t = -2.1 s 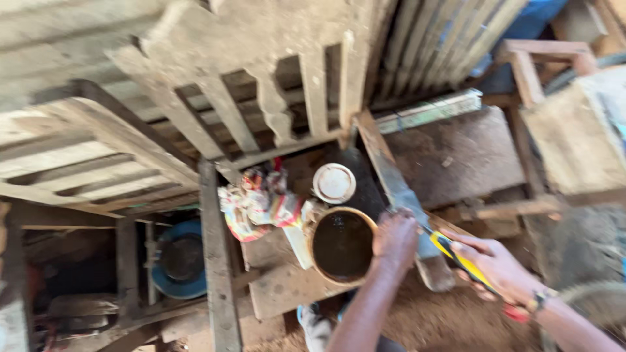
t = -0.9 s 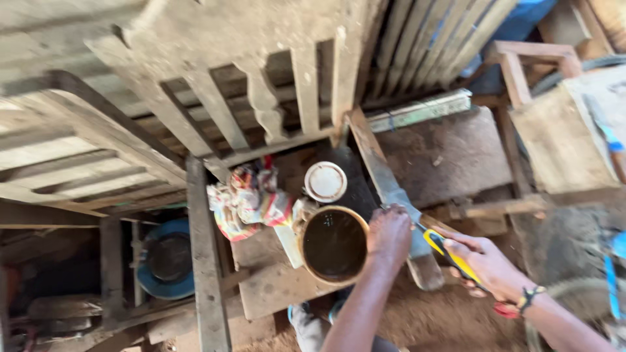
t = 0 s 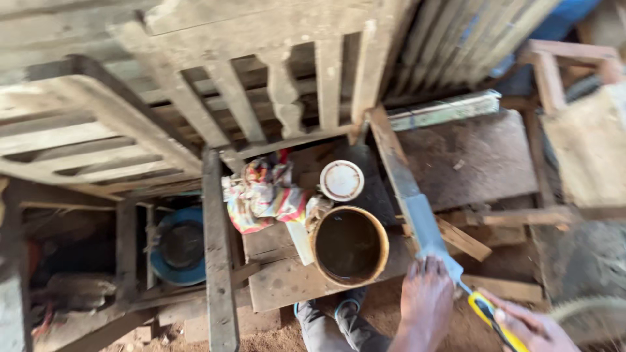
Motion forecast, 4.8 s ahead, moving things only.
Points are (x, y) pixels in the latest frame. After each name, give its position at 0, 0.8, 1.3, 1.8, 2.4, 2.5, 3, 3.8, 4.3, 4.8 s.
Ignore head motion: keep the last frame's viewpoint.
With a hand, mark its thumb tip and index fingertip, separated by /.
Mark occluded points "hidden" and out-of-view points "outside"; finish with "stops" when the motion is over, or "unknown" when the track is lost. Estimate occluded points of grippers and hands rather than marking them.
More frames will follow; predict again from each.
wide chisel with yellow and black handle: (474, 298) (449, 238) (457, 251) (475, 281) (448, 289) (449, 308) (439, 320) (408, 278) (361, 260) (395, 273)
left hand: (438, 281)/(434, 261) (417, 233)/(415, 226) (422, 249)/(419, 237) (438, 279)/(433, 257) (396, 241)/(387, 226) (398, 255)/(397, 247) (374, 285)/(371, 267) (336, 207)/(341, 218) (330, 228)/(330, 218) (348, 201)/(346, 208)
right hand: (492, 304)/(478, 288) (468, 252)/(458, 242) (477, 258)/(463, 249) (494, 287)/(479, 265) (479, 312)/(461, 273) (472, 334)/(457, 287) (464, 340)/(447, 306) (427, 307)/(420, 292) (366, 277)/(373, 256) (409, 314)/(412, 288)

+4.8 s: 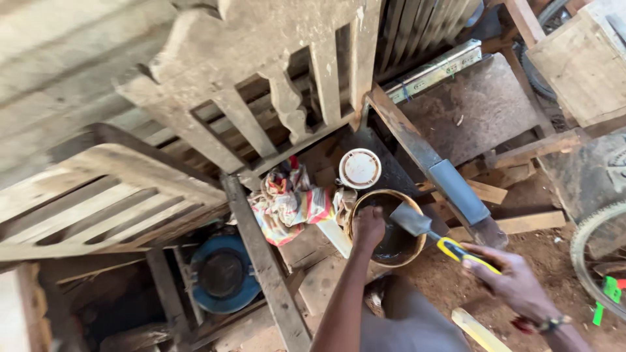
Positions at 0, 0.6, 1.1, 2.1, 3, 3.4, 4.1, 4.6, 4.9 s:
wide chisel with yellow and black handle: (442, 242) (456, 238) (455, 241) (464, 258) (453, 253) (452, 246) stops
left hand: (384, 206)/(384, 213) (414, 203)/(415, 204) (412, 187)/(405, 205) (433, 213)/(436, 223) (439, 213)/(440, 209) (453, 217)/(437, 205) (427, 194)/(429, 209) (451, 217)/(431, 207) (450, 220)/(427, 211)
right hand: (466, 268)/(461, 250) (472, 271)/(469, 241) (476, 275)/(471, 242) (486, 281)/(469, 254) (465, 275)/(445, 256) (470, 260)/(451, 243) stops

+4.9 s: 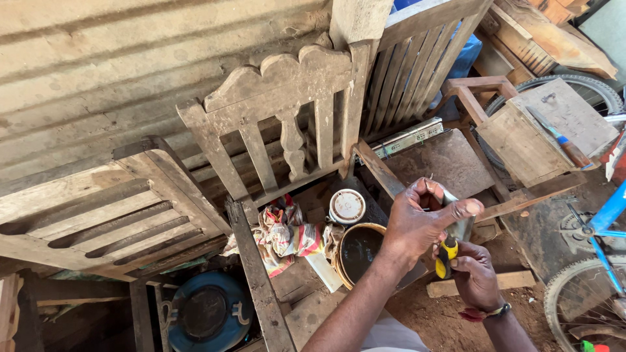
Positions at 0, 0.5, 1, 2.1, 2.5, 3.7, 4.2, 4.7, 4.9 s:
left hand: (473, 206)/(444, 199) (452, 186)/(439, 202) (430, 179)/(437, 200) (433, 185)/(440, 199) (433, 186)/(440, 200) (444, 189)/(436, 203) (436, 189)/(437, 200) (447, 200)/(437, 198) (442, 195)/(437, 198)

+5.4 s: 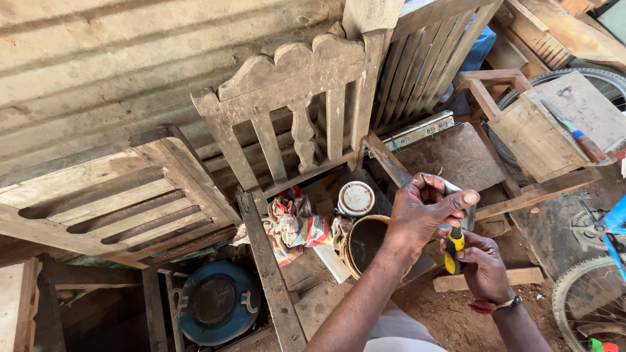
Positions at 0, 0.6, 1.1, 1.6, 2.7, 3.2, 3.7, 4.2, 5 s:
wide chisel with yellow and black handle: (456, 232) (463, 233) (456, 230) (505, 247) (487, 226) (488, 222) (497, 241) (496, 242) (459, 203)
left hand: (469, 195)/(445, 190) (472, 198)/(452, 194) (404, 193)/(408, 200) (384, 223)/(383, 222) (460, 234)/(462, 213) (468, 222)/(455, 206) (470, 236)/(460, 215) (461, 240)/(461, 215) (438, 209)/(431, 194)
right hand: (462, 257)/(446, 234) (469, 256)/(456, 235) (471, 247)/(467, 229) (514, 261)/(520, 245) (505, 238)/(502, 223) (512, 226)/(499, 222) (516, 243)/(504, 238) (517, 247)/(507, 242) (485, 211)/(474, 209)

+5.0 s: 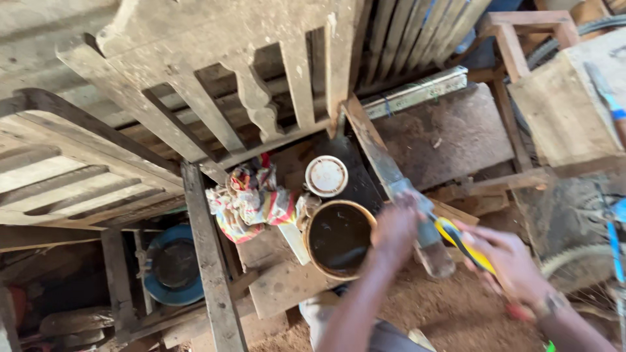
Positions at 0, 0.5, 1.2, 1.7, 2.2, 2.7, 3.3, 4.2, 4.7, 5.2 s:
wide chisel with yellow and black handle: (442, 226) (455, 256) (447, 237) (444, 251) (458, 276) (471, 299) (469, 297) (425, 224) (442, 232) (463, 272)
left hand: (415, 228)/(410, 206) (426, 249)/(426, 226) (426, 228)/(421, 211) (426, 242)/(420, 225) (436, 260)/(432, 241) (436, 283)/(438, 256) (440, 280)/(440, 257) (403, 216)/(402, 193) (413, 231)/(416, 207) (436, 257)/(434, 231)
right hand: (473, 247)/(461, 237) (481, 277)/(473, 269) (471, 257)/(460, 246) (467, 274)/(456, 259) (477, 291)/(467, 274) (487, 310)/(477, 292) (486, 313)/(476, 295) (449, 239)/(439, 230) (461, 251)/(449, 239) (482, 289)/(469, 271)

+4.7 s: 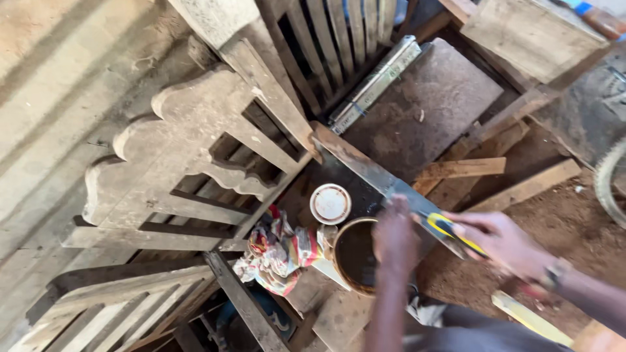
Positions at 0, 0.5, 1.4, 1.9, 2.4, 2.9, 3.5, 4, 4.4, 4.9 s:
wide chisel with yellow and black handle: (434, 220) (470, 251) (425, 231) (429, 221) (450, 223) (473, 248) (455, 252) (470, 262) (445, 240) (441, 227)
left hand: (408, 230)/(401, 204) (440, 245)/(427, 221) (405, 230)/(395, 213) (407, 223)/(399, 202) (426, 235)/(419, 212) (439, 248)/(432, 223) (423, 254)/(417, 229) (437, 258)/(429, 224) (420, 237)/(412, 214) (424, 229)/(414, 208)
right hand: (457, 236)/(444, 224) (493, 264)/(475, 248) (454, 245)/(438, 230) (455, 231)/(441, 219) (475, 243)/(462, 230) (494, 259)/(476, 240) (481, 265)/(464, 249) (488, 274)/(473, 255) (475, 256)/(459, 241) (472, 244)/(459, 232)

